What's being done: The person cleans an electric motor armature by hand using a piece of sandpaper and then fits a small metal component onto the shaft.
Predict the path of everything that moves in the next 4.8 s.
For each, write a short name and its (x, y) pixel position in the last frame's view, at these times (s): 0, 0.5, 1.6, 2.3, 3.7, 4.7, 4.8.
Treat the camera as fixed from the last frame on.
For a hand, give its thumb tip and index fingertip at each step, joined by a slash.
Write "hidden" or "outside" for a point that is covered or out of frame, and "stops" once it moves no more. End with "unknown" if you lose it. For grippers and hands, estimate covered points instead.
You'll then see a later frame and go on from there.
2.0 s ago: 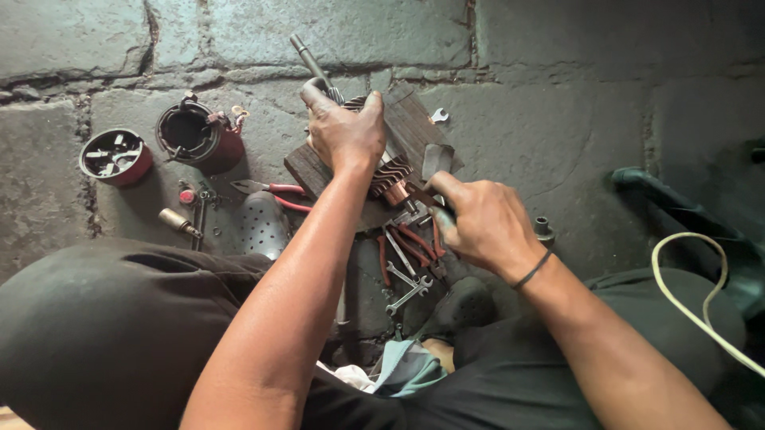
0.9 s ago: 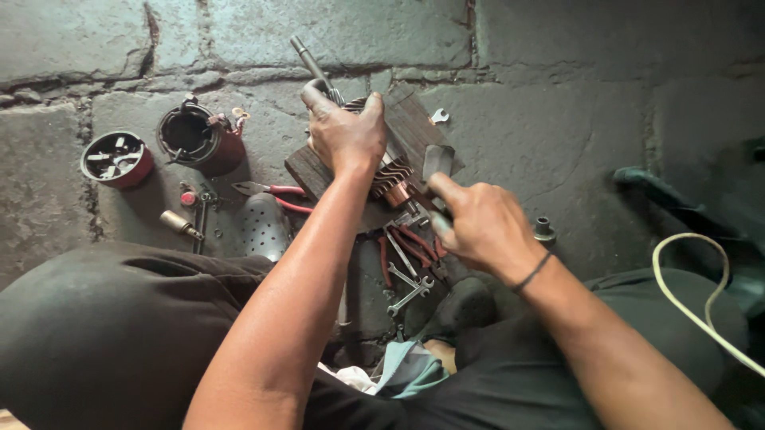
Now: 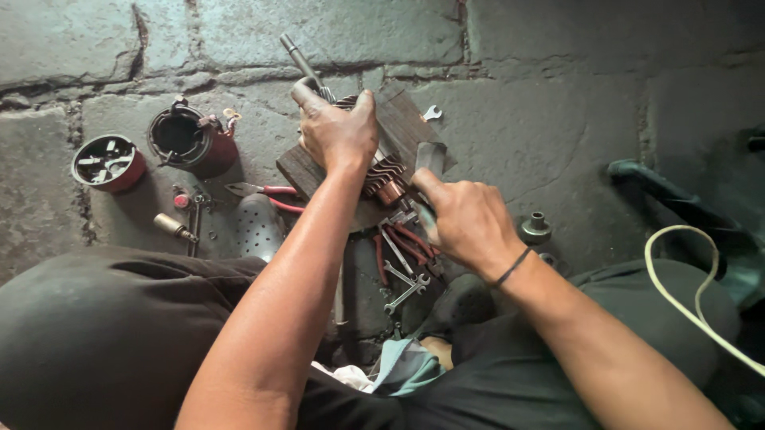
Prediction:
right hand: (419, 207)/(420, 183) (433, 226)/(433, 197) (419, 212)/(424, 185) (424, 218)/(431, 191) (427, 219)/(434, 190) (422, 210)/(432, 187) (422, 214)/(430, 190)

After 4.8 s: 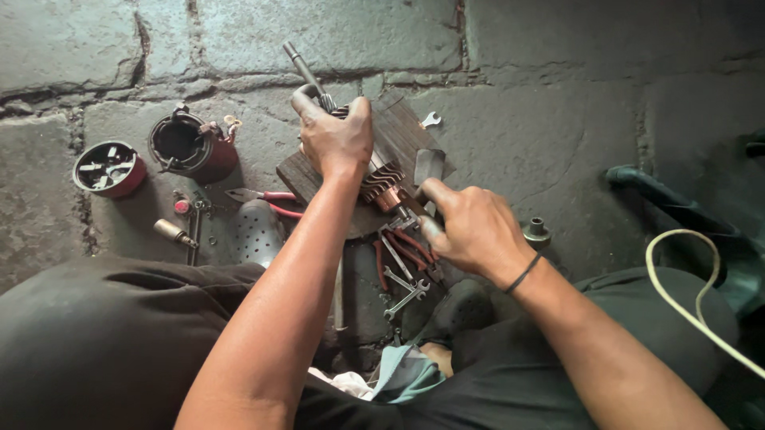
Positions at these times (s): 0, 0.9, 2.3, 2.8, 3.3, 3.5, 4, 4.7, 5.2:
left hand: (356, 100)/(311, 93) (357, 101)/(312, 90) (357, 101)/(312, 90) (372, 97)/(318, 85) stops

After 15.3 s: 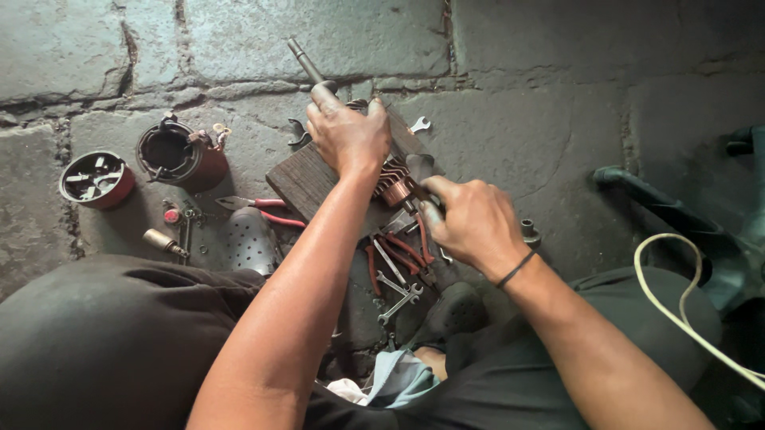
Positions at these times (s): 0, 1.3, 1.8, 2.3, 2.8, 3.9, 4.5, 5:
motor armature with copper windings and steel shaft: (366, 146) (364, 147) (364, 148) (362, 150) (364, 151) (366, 153) (385, 154) (376, 161)
flat rusty metal blade: (417, 191) (411, 194) (414, 200) (433, 173) (446, 173) (448, 169) (437, 134) (417, 148)
small gray piece of sandpaper: (420, 166) (420, 166) (420, 166) (420, 166) (420, 166) (420, 166) (440, 165) (456, 164)
left hand: (375, 100)/(323, 89) (374, 100)/(324, 90) (372, 99)/(321, 88) (371, 102)/(320, 88) (366, 106)/(347, 105) (365, 112)/(349, 116) (388, 112)/(357, 112) (383, 112)/(328, 115)
right hand: (422, 206)/(424, 185) (416, 209)/(421, 193) (418, 214)/(421, 197) (437, 187)/(445, 173) (450, 183)/(456, 170) (452, 174)/(456, 171) (439, 133)/(448, 115) (450, 169)/(467, 135)

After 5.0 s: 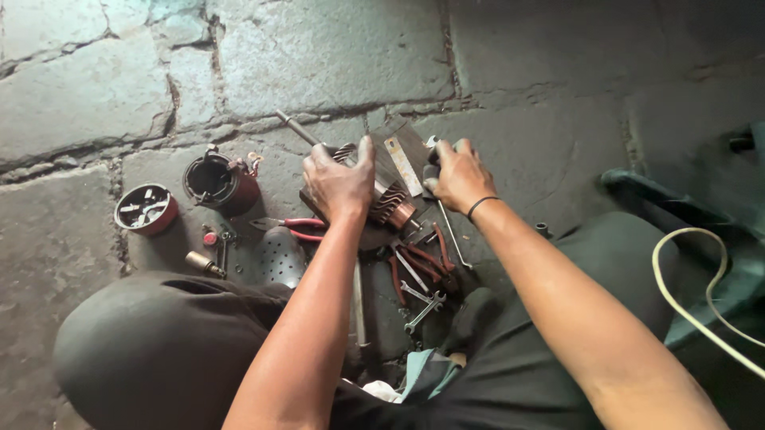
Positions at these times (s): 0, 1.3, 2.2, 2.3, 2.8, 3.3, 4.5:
small gray piece of sandpaper: (430, 177) (416, 217) (409, 214) (402, 221) (409, 221) stops
left hand: (366, 142)/(324, 149) (364, 157)/(343, 157) stops
right hand: (427, 182)/(438, 153) (403, 216)/(404, 213) (402, 211)/(403, 211) (393, 223)/(398, 218) (396, 219)/(409, 214) (395, 217)/(401, 211) (395, 218)/(401, 215)

